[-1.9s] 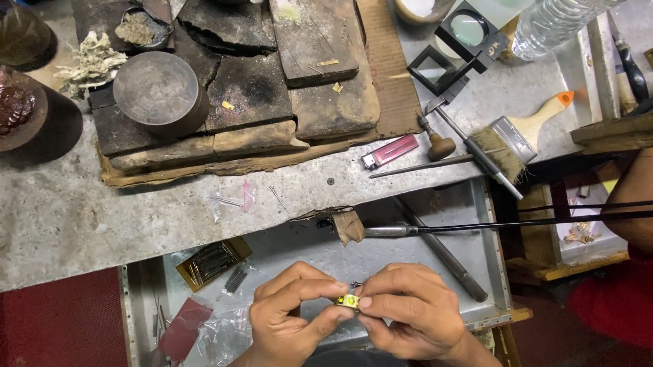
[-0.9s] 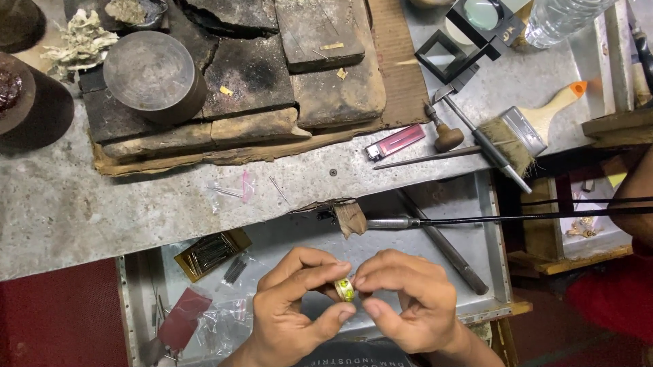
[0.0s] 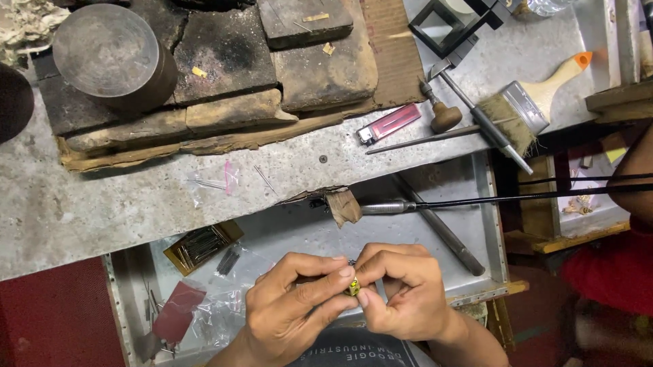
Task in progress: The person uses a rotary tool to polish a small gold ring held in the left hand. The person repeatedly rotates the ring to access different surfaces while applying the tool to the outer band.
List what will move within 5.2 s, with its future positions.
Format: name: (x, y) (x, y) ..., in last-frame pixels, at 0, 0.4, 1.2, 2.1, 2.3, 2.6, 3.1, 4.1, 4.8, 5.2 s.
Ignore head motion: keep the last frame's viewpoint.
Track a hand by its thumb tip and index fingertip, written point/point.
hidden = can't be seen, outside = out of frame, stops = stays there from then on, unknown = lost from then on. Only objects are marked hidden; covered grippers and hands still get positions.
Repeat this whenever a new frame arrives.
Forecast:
left hand: (354, 299)/(345, 271) (356, 298)/(349, 272) (349, 299)/(336, 261) (349, 297)/(340, 264) (351, 295)/(346, 267) (354, 295)/(348, 270) (358, 308)/(335, 275) (344, 301)/(336, 281) (345, 302)/(337, 282) (353, 306)/(338, 289)
right hand: (353, 291)/(354, 289) (354, 290)/(360, 291) (353, 285)/(342, 288) (349, 286)/(340, 283) (350, 289)/(352, 290) (353, 288)/(360, 292) (359, 291)/(351, 288) (366, 305)/(358, 279) (365, 309)/(360, 282) (372, 303)/(362, 277)

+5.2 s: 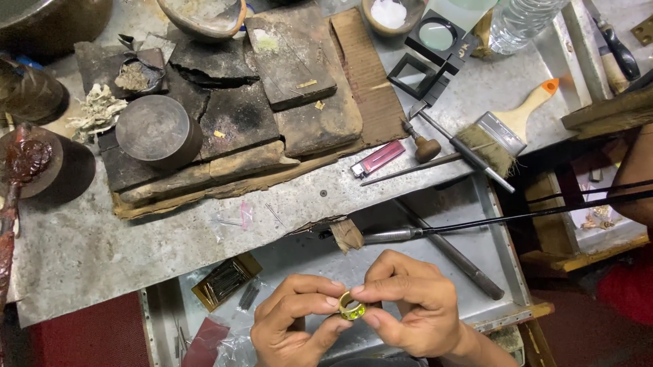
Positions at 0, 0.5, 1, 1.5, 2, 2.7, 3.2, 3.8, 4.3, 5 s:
small gold ring: (352, 307) (354, 308) (353, 309) (351, 308) (346, 310) (347, 310) (349, 308) (350, 309) (342, 301) (324, 271)
left hand: (348, 318)/(335, 304) (355, 324)/(338, 309) (355, 329)/(338, 310) (351, 328)/(337, 308) (345, 326)/(331, 307) (344, 325)/(332, 305) (343, 323)/(335, 305) (342, 321)/(335, 303) (339, 312)/(330, 295) (321, 267)/(323, 263)
right hand: (363, 314)/(354, 291) (367, 308)/(352, 287) (365, 306)/(348, 287) (364, 305)/(349, 286) (359, 310)/(346, 288) (362, 311)/(349, 289) (362, 312)/(351, 290) (363, 314)/(352, 291) (353, 306)/(346, 283) (347, 266)/(342, 260)

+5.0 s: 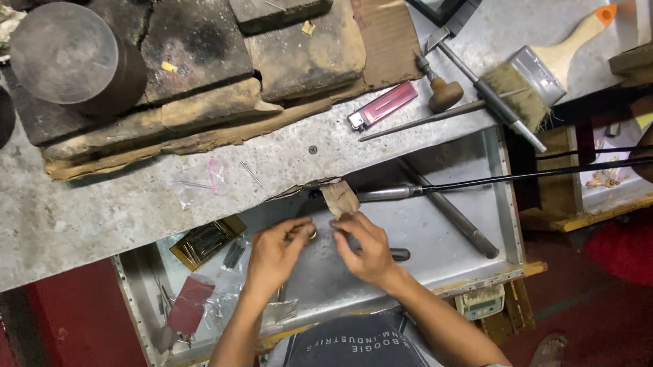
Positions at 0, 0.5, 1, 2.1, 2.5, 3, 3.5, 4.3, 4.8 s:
small gold ring: (310, 233) (307, 233) (310, 236) (316, 269) (315, 268) (316, 253) (307, 241) (313, 206) (312, 198)
silver rotary tool handpiece: (383, 194) (383, 194) (383, 194) (383, 194) (383, 194) (383, 194) (383, 194) (435, 228) (392, 245)
left hand: (307, 230)/(310, 225) (300, 226)/(304, 225) (300, 229)/(311, 224) (313, 264)/(318, 255) (311, 262)/(317, 253) (309, 251)/(314, 237) (318, 255)/(305, 225) (323, 216)/(306, 204) (320, 212)/(306, 200)
right hand: (336, 229)/(331, 223) (331, 240)/(325, 235) (322, 239)/(318, 229) (324, 268)/(326, 261) (326, 269)/(328, 263) (331, 253)/(332, 253) (365, 212)/(373, 199) (448, 230)/(425, 218) (357, 247)/(364, 218)

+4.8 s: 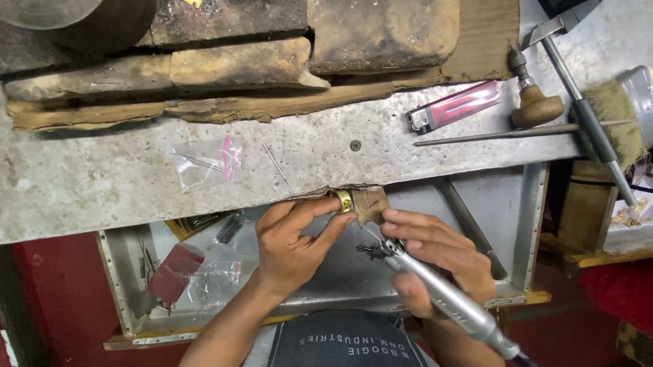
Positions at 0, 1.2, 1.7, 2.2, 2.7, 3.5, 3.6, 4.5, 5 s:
silver rotary tool handpiece: (444, 296) (409, 281) (410, 279) (411, 278) (412, 277) (434, 277) (435, 276) (424, 275) (424, 275)
right hand: (397, 284)/(409, 246) (371, 268)/(380, 239) (374, 270)/(385, 236) (375, 272)/(387, 235) (375, 273)/(387, 234) (391, 265)/(401, 231) (391, 260)/(399, 239) (385, 259)/(405, 234) (384, 258)/(407, 235)

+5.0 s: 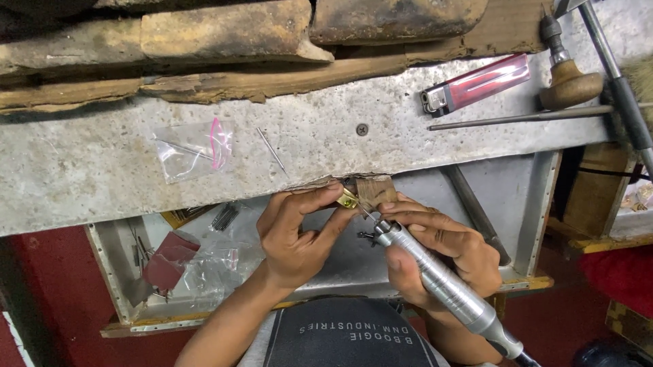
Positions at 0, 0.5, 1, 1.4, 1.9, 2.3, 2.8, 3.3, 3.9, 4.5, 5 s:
right hand: (392, 256)/(416, 229) (390, 258)/(404, 222) (390, 257)/(399, 223) (391, 257)/(404, 225) (390, 258)/(407, 225) (392, 256)/(410, 229) (390, 258)/(400, 227) (389, 258)/(394, 224) (387, 258)/(390, 227) (390, 258)/(395, 225) (392, 260)/(407, 230)

